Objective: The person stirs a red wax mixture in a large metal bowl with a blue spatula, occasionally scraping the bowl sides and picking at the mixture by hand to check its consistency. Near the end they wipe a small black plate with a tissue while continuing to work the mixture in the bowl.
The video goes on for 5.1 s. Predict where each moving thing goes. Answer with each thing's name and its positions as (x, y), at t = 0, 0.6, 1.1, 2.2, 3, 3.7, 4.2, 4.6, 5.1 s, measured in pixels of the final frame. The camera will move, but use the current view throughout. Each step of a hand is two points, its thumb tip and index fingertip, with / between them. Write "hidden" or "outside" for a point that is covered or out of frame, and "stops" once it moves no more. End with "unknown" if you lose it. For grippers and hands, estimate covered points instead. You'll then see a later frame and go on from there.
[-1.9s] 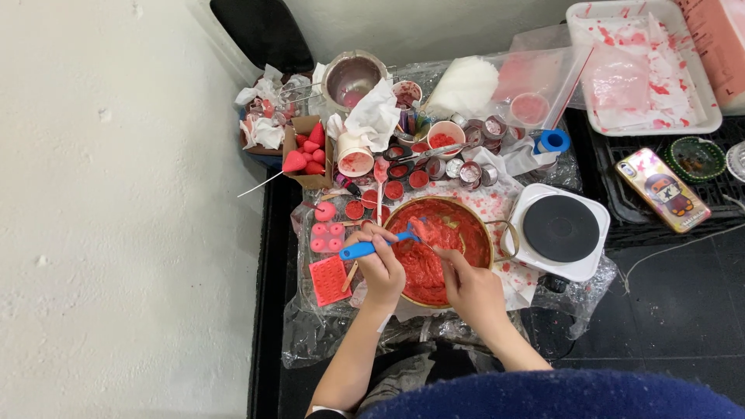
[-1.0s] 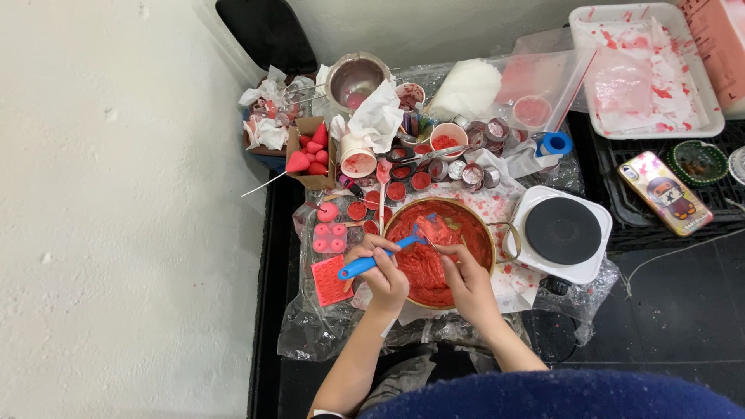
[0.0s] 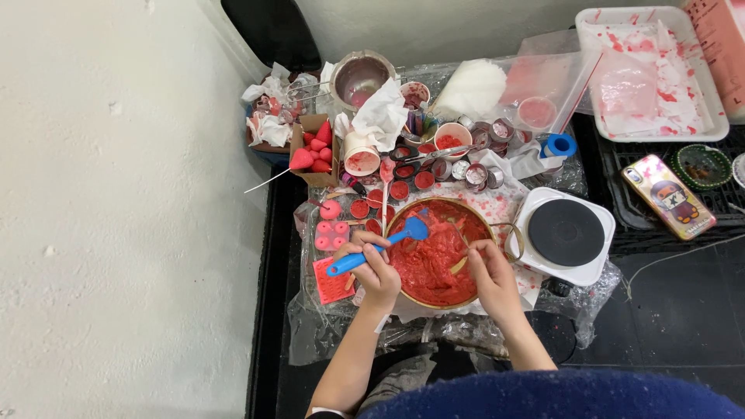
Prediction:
blue spatula: (380, 246) (379, 252) (372, 241) (379, 243) (395, 258) (401, 263) (405, 266) (396, 260) (397, 260)
thin scraping stick: (464, 240) (473, 235) (465, 241) (444, 254) (443, 258) (438, 252) (444, 247) (452, 253) (439, 250)
left hand: (369, 244)/(363, 245) (371, 252)/(365, 253) (359, 241)/(352, 241) (366, 237)/(368, 235) (389, 256)/(384, 255) (397, 266)/(393, 268) (402, 266)/(398, 268) (391, 260)/(386, 262) (395, 260)/(390, 263)
right hand: (471, 254)/(465, 252) (481, 249)/(481, 241) (475, 252)/(475, 244) (456, 267)/(457, 259) (452, 270)/(454, 264) (448, 267)/(448, 262) (451, 260)/(452, 257) (460, 264)/(462, 260) (448, 262)/(448, 256)

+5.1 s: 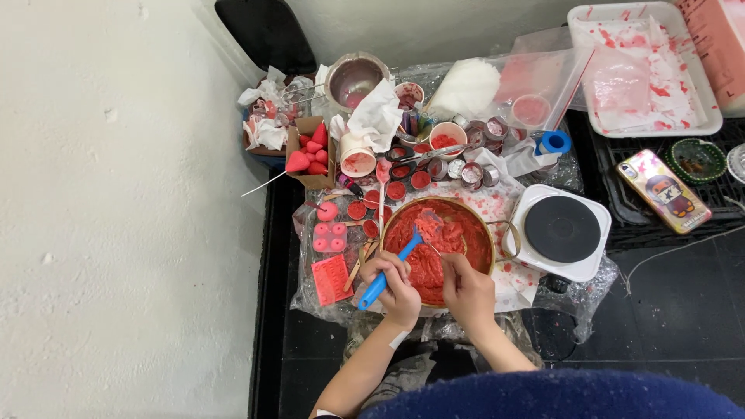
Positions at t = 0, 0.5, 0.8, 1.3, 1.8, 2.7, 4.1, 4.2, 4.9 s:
thin scraping stick: (436, 251) (438, 250) (442, 242) (441, 243) hidden hidden (428, 251) (439, 242) (459, 236)
left hand: (392, 262)/(388, 265) (382, 262)/(378, 265) (369, 255)/(365, 259) (385, 249)/(382, 251) (387, 255)/(386, 258) (377, 260)/(375, 262) (369, 263)/(380, 270) (367, 263)/(377, 271) (352, 262)/(365, 268)
right hand: (445, 263)/(445, 257) (449, 263)/(450, 258) (451, 258)/(453, 253) (445, 261)/(447, 258) (445, 259)/(450, 259) (438, 262)/(441, 258) (437, 263)/(440, 263) (443, 256)/(447, 257) (463, 254)/(467, 251)

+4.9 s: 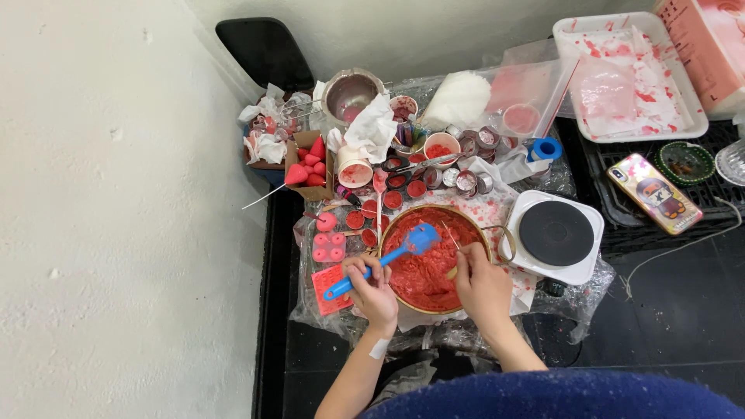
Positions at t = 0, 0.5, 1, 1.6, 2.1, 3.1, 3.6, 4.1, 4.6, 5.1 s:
blue spatula: (383, 261) (374, 251) (376, 253) (381, 261) (369, 254) (366, 252) (368, 254) (378, 257) stops
thin scraping stick: (453, 239) (442, 242) (445, 248) (439, 246) (449, 252) (435, 252) (448, 247) (442, 236) (439, 240) (451, 258)
left hand: (349, 265)/(362, 271) (351, 248)/(366, 236) (344, 250)/(354, 247) (352, 259)/(364, 260) (333, 255)/(344, 254) (338, 251)/(350, 251) (360, 254)/(364, 248) (331, 262)/(319, 250) (398, 267)/(392, 258) (436, 258)/(440, 252)
right hand: (457, 255)/(462, 253) (451, 261)/(455, 257) (444, 266)/(448, 265) (444, 259)/(450, 259) (452, 267)/(457, 268) (452, 264)/(453, 258) (461, 260)/(458, 249) (459, 247)/(460, 239) (458, 248)/(456, 239) (465, 264)/(464, 257)

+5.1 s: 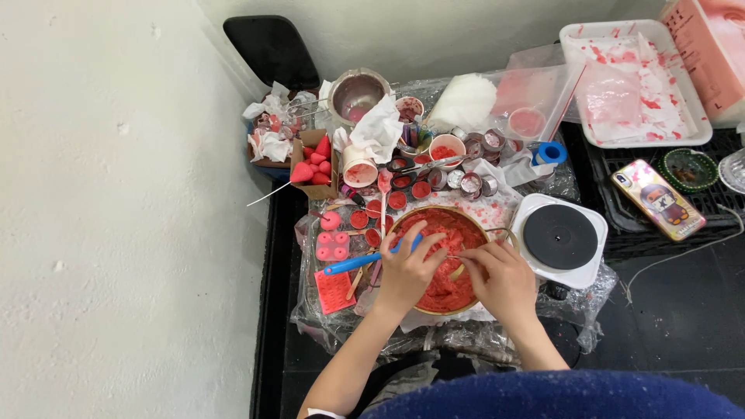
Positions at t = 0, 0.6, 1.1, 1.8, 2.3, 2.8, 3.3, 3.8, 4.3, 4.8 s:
thin scraping stick: (453, 256) (462, 244) hidden hidden hidden hidden hidden hidden hidden hidden
crumpled white tissue: (377, 129) (377, 129) (377, 129) (393, 135) (594, 219) (594, 222) (586, 224) (620, 246) (590, 228) (590, 249)
left hand: (438, 256)/(442, 250) (433, 260)/(425, 258) (378, 242)/(379, 239) (394, 222)/(377, 194) (562, 222)/(570, 204) (532, 244)/(529, 220) (527, 255)/(527, 233) (523, 256)/(522, 235) (516, 259)/(515, 237) (510, 258)/(509, 237)
right hand: (468, 262)/(466, 255) (481, 251)/(479, 242) (416, 214)/(412, 192) (416, 125)/(424, 120) (578, 245)/(584, 203) (606, 236)/(594, 219) (605, 240)/(585, 230) (635, 263)/(619, 257) (586, 232)/(602, 227) (603, 261)/(594, 250)

